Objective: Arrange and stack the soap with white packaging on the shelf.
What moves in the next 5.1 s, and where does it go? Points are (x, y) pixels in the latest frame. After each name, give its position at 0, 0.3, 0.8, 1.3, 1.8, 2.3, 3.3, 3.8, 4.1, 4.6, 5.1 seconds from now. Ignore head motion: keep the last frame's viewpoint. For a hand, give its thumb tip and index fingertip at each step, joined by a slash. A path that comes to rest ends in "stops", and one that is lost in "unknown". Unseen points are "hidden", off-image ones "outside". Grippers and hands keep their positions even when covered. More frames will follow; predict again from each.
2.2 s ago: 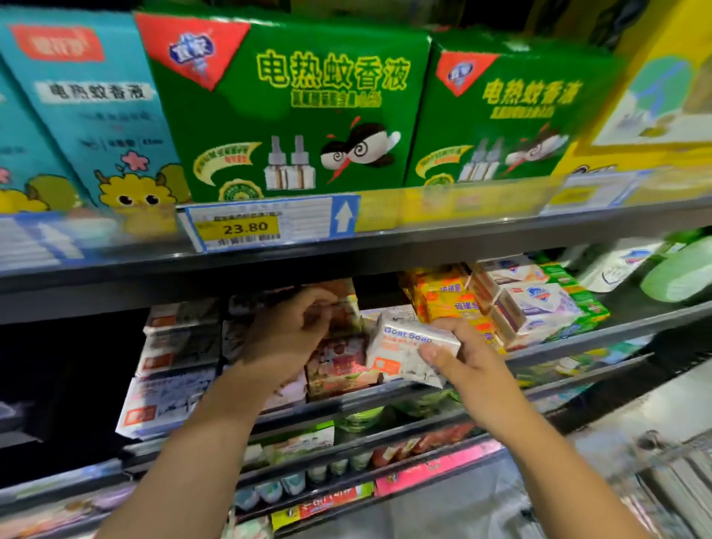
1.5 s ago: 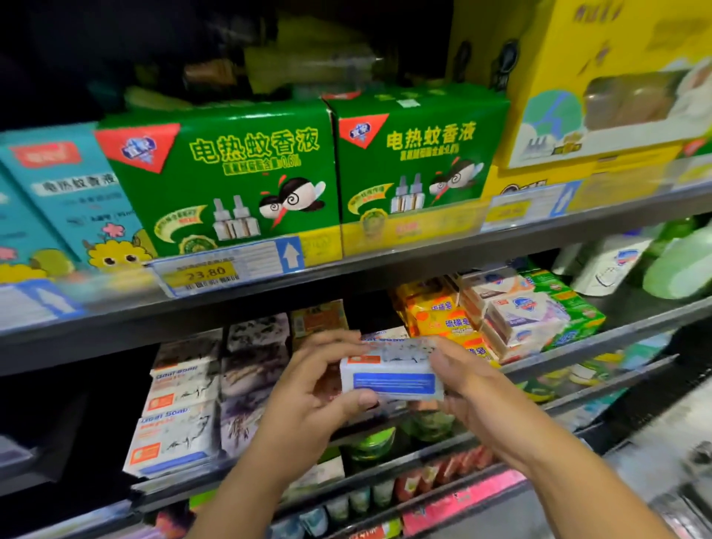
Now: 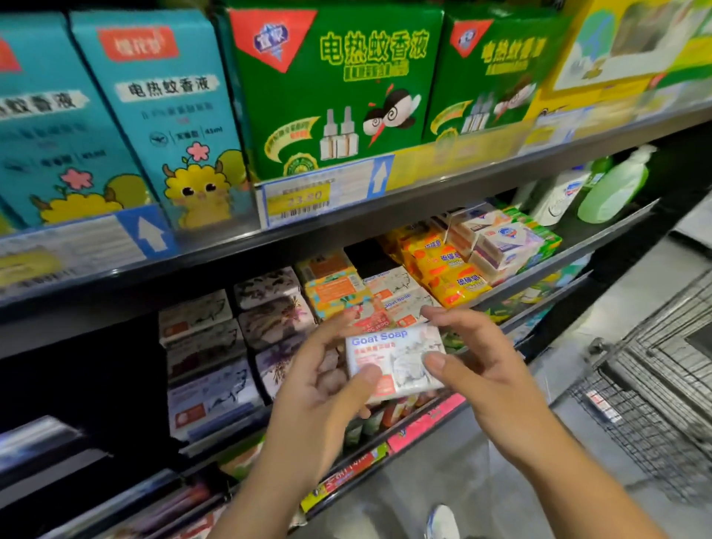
white Goat Soap box: (395, 361) (440, 347) (562, 284) (586, 270) (636, 254) (623, 261) (588, 299) (584, 259) (515, 271) (319, 325) (222, 306)
left hand: (387, 382)/(370, 325) (433, 389)/(432, 330) (595, 314)/(558, 284) (653, 266)/(616, 225) (638, 267)/(633, 224) (618, 286)/(608, 234) (587, 277)/(575, 279) (584, 272)/(597, 229) (548, 302)/(540, 235) (338, 342)/(303, 304) (222, 325)/(205, 313)
right hand: (430, 357)/(429, 323) (480, 394)/(459, 324) (597, 268)/(575, 256) (593, 303)/(573, 259) (677, 258)/(639, 225) (660, 268)/(654, 222) (610, 273)/(604, 285) (619, 239)/(585, 240) (545, 270)/(527, 241) (348, 316)/(338, 286) (306, 339)/(297, 299)

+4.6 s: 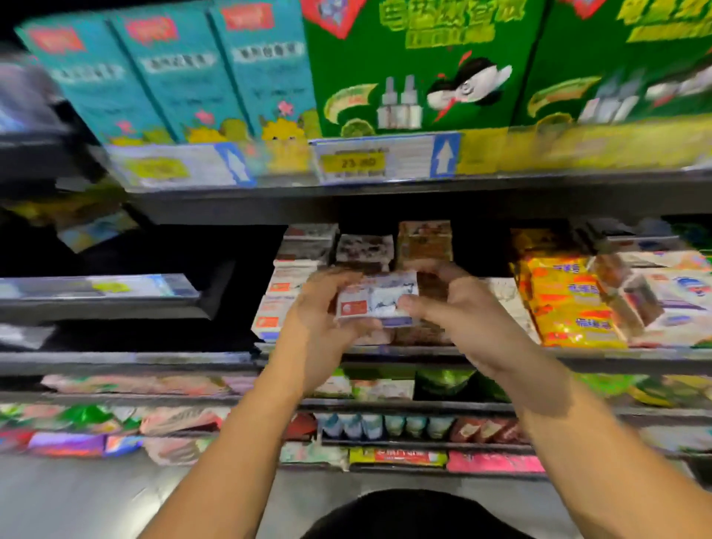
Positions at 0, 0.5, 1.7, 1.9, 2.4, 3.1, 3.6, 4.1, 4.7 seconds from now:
white Goat Soap box: (376, 298) (315, 253) (303, 230) (304, 229) (303, 231) (303, 236) (303, 245) stops
white Goat Soap box: (501, 291) (501, 291) (501, 291) (501, 291) (501, 291) (501, 291) (501, 291) (480, 294) (509, 285)
left hand: (383, 318)/(364, 272) (306, 266)/(298, 253) (333, 271)/(316, 236) (334, 273)/(318, 237) (334, 272)/(317, 231) (332, 271)/(315, 230) (363, 289)/(355, 258) (469, 313)/(454, 279) (459, 293)/(450, 259)
right hand: (397, 297)/(402, 267) (368, 307)/(378, 271) (366, 302)/(380, 265) (365, 301)/(380, 266) (368, 303)/(380, 265) (364, 305)/(379, 268) (450, 280)/(455, 265) (496, 331)/(481, 264) (516, 288)/(515, 253)

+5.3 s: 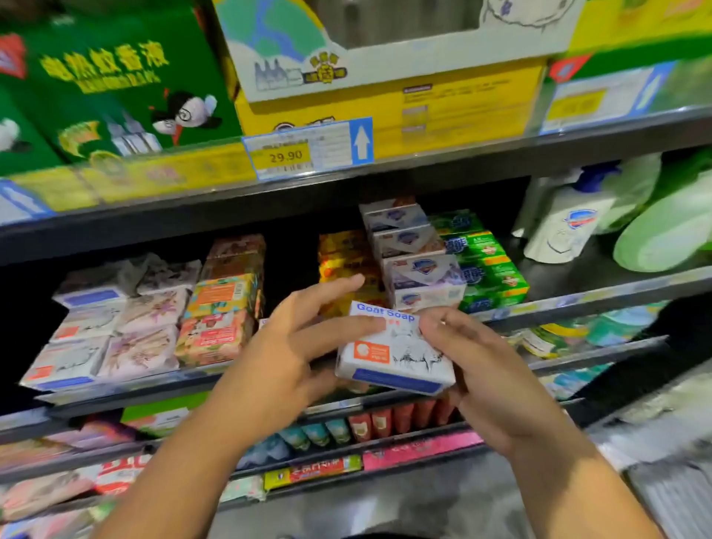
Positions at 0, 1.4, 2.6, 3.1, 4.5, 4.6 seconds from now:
white Goat Soap box: (396, 349) (381, 383) (330, 348) (267, 352) (44, 344) (43, 348)
left hand: (357, 359)/(380, 317) (368, 387)/(359, 361) (316, 360)/(288, 328) (245, 374)/(213, 340) (5, 366)/outside (32, 369)/outside
right hand: (423, 327)/(406, 327) (405, 394)/(408, 369) (350, 368)/(354, 321) (282, 385)/(294, 317) (59, 313)/(89, 321) (42, 337)/(71, 333)

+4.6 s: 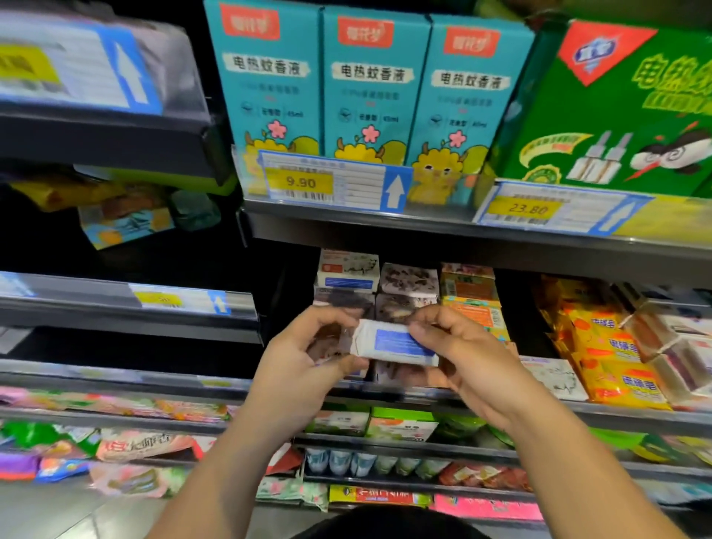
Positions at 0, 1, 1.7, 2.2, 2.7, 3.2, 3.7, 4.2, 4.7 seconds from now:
white Goat Soap box: (395, 342) (357, 303) (339, 302) stops
white Goat Soap box: (553, 378) (553, 378) (553, 378) (534, 375) (546, 376) (562, 373) (673, 390) outside outside
left hand: (365, 359)/(358, 325) (339, 366)/(339, 317) (348, 366)/(338, 326) (497, 365)/(486, 354) (541, 377)/(518, 312) (543, 382)/(521, 316) (574, 392)/(565, 303) outside outside
right hand: (409, 333)/(405, 330) (353, 317)/(375, 283) (434, 310)/(431, 302) (554, 387)/(539, 342) (563, 377)/(555, 364) (577, 383)/(571, 352) outside/(683, 357) outside outside

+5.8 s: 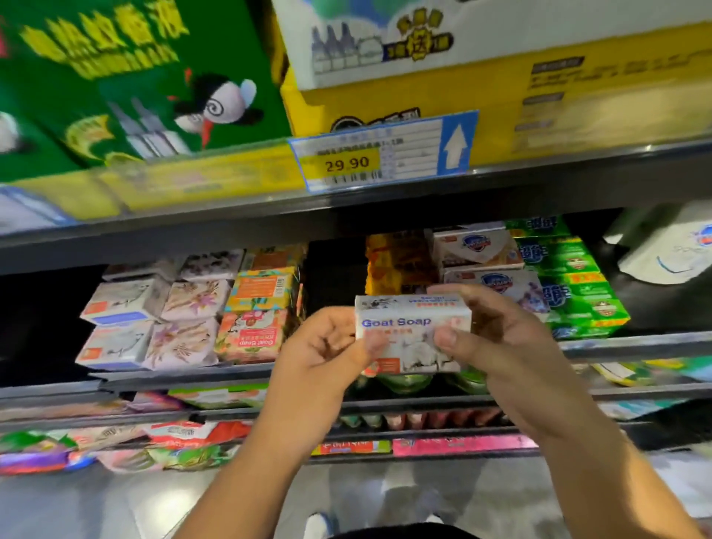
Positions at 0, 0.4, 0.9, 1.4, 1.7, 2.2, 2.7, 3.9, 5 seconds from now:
white Goat Soap box: (412, 333) (319, 345) (178, 354) (148, 350) (99, 357) (146, 358) (248, 341) (300, 324) (318, 336)
left hand: (379, 346)/(378, 319) (316, 408)/(286, 296) (165, 386)/(173, 329) (148, 387)/(151, 336) (75, 400)/(57, 319) (148, 400)/(124, 322) (247, 370)/(237, 280) (290, 361)/(280, 277) (294, 286)/(286, 278)
right hand: (438, 337)/(430, 297) (344, 335)/(342, 299) (181, 422)/(204, 321) (153, 375)/(163, 322) (132, 406)/(150, 337) (127, 392)/(218, 284) (258, 370)/(300, 301) (319, 358)/(337, 281) (324, 330)/(332, 317)

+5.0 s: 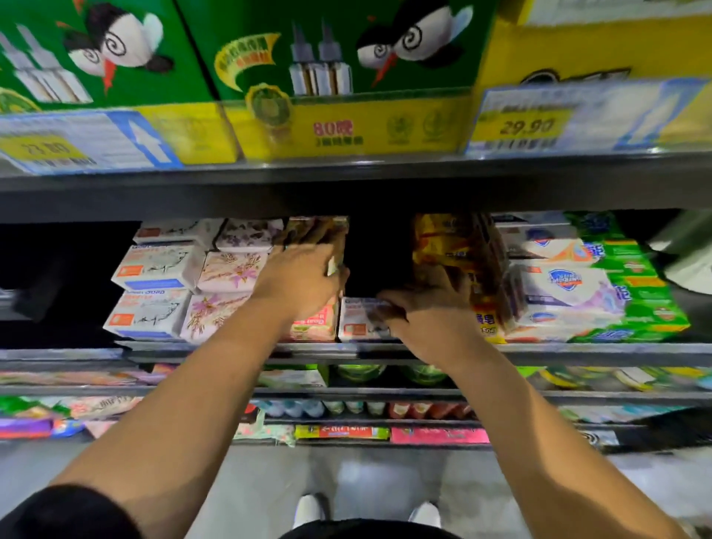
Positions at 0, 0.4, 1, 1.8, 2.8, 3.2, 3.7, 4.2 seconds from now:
white Goat Soap box: (178, 231) (178, 231) (178, 231) (184, 227) (231, 228) (385, 243) (443, 236) (412, 236)
white Goat Soap box: (158, 267) (158, 267) (158, 267) (153, 275) (162, 264) (283, 251) (394, 279) (386, 280)
left hand: (344, 267)/(332, 258) (351, 256)/(335, 264) (187, 288)/(209, 268) (135, 294)/(138, 265) (148, 282)/(151, 266) (274, 276)/(274, 250) (383, 285)/(391, 264) (380, 309)/(379, 290)
right hand: (376, 314)/(380, 302) (386, 314)/(388, 303) (281, 269)/(301, 254) (186, 256)/(197, 231) (225, 242)/(239, 241) (391, 264)/(405, 250) (454, 245)/(481, 267) (426, 253)/(434, 238)

